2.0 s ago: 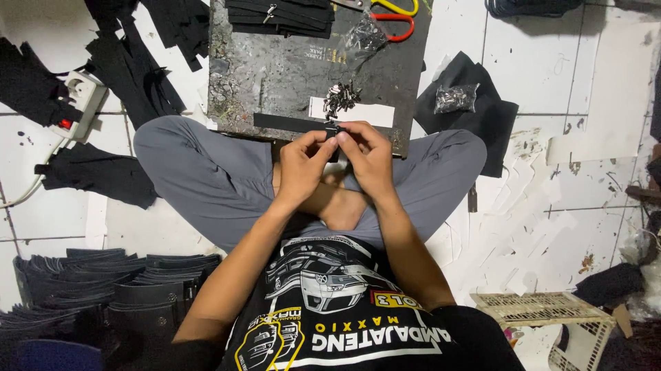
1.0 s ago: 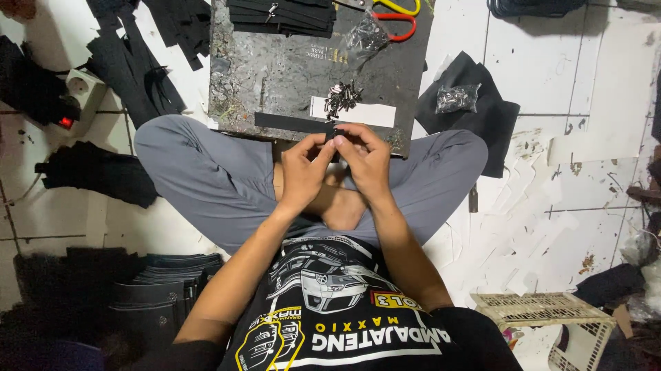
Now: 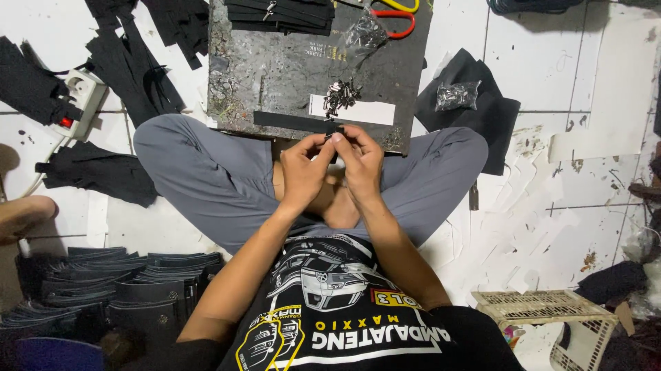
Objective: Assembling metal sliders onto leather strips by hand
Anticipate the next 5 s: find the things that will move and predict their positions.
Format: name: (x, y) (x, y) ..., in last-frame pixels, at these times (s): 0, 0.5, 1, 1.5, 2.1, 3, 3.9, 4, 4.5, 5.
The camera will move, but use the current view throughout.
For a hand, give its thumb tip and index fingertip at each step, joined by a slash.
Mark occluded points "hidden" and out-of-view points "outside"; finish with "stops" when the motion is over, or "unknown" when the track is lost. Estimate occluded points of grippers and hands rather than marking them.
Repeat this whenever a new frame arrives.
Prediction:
black zipper strip: (332, 144) (336, 149) (336, 151) (333, 143) (321, 134) (310, 127) (318, 129) stops
small metal slider: hidden (340, 134) hidden hidden (312, 132) (315, 134) (313, 144) (314, 144) hidden hidden
left hand: (333, 143)/(335, 139) (331, 152)/(337, 142) (335, 149)/(339, 145) (332, 134)/(332, 133) (301, 118)/(300, 112) (284, 109)/(280, 97) (308, 128)/(308, 134) (308, 127)/(307, 134) (295, 128)/(289, 126) (300, 133)/(293, 130)
right hand: (333, 137)/(334, 132) (347, 131)/(344, 131) (340, 136)/(339, 135) (331, 141)/(335, 140) (332, 150)/(330, 124) (331, 146)/(325, 141) (326, 142)/(323, 144) (324, 143)/(321, 142) (347, 134)/(343, 132) (345, 138)/(344, 127)

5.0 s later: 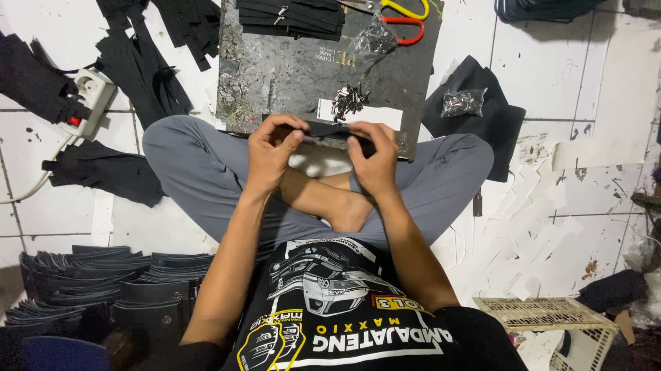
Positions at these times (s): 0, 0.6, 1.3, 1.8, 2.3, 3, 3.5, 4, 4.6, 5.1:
black zipper strip: (325, 130) (316, 132) (310, 135) (312, 132) (306, 124) (314, 28) (318, 19) (292, 25) stops
small metal slider: hidden hidden hidden hidden (319, 126) (312, 29) (310, 17) (281, 21) stops
black zipper strip: (302, 124) (302, 124) (302, 124) (302, 124) (302, 124) (302, 124) (302, 124) (302, 124) (303, 127) (318, 140)
left hand: (305, 132)/(299, 130) (299, 125)/(295, 122) (290, 126)/(291, 129) (307, 132)/(307, 137) (277, 117)/(280, 126) (269, 42)/(261, 35) (312, 59)/(302, 21) (275, 107)/(281, 96) (260, 128)/(261, 117) (299, 112)/(306, 101)
right hand: (350, 139)/(349, 128) (320, 147)/(319, 149) (321, 148)/(319, 149) (323, 141)/(322, 143) (343, 134)/(344, 119) (364, 45)/(368, 29) (332, 62)/(326, 31) (335, 133)/(330, 125) (315, 128)/(317, 123) (325, 130)/(315, 127)

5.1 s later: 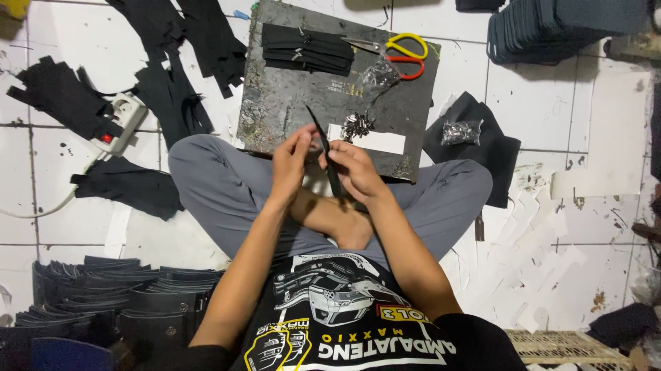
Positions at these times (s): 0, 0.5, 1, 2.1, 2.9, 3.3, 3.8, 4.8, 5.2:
black zipper strip: (328, 157) (352, 154) (351, 169) (336, 159) (325, 157) (332, 166) (334, 171) (353, 168) (350, 167)
small metal slider: hidden hidden hidden hidden (342, 145) (345, 150) (346, 160) (359, 163) (356, 163)
left hand: (308, 136)/(315, 126) (337, 152)/(336, 151) (335, 151)/(335, 154) (322, 156)/(325, 153) (317, 154)/(321, 151) (323, 158)/(327, 151) (341, 167)/(345, 163) (339, 172)/(339, 144) (348, 172)/(349, 170)
right hand: (332, 152)/(323, 150) (345, 147)/(343, 140) (342, 157)/(343, 151) (355, 149)/(357, 143) (353, 153)/(348, 145) (354, 161)/(350, 149) (350, 164)/(350, 157) (364, 161)/(364, 159) (362, 162)/(361, 155)

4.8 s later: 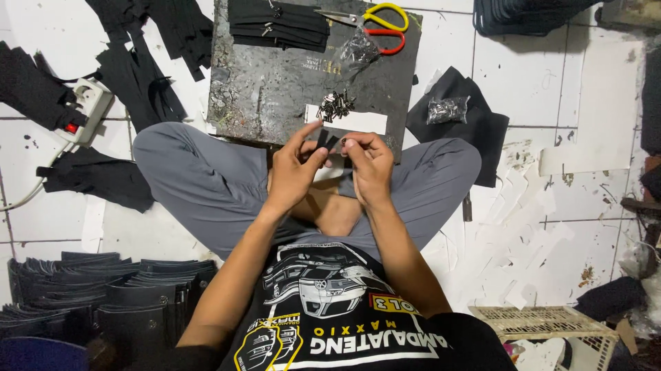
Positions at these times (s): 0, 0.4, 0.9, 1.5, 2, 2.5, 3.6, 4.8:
left hand: (324, 154)/(322, 123) (333, 153)/(334, 151) (328, 154)/(329, 153) (329, 154)/(329, 155) (326, 154)/(327, 154) (329, 155)/(327, 152) stops
right hand: (350, 141)/(349, 139) (348, 142)/(346, 134) (346, 146)/(344, 139) (339, 149)/(340, 140) (337, 154)/(340, 146) (336, 154)/(335, 147) stops

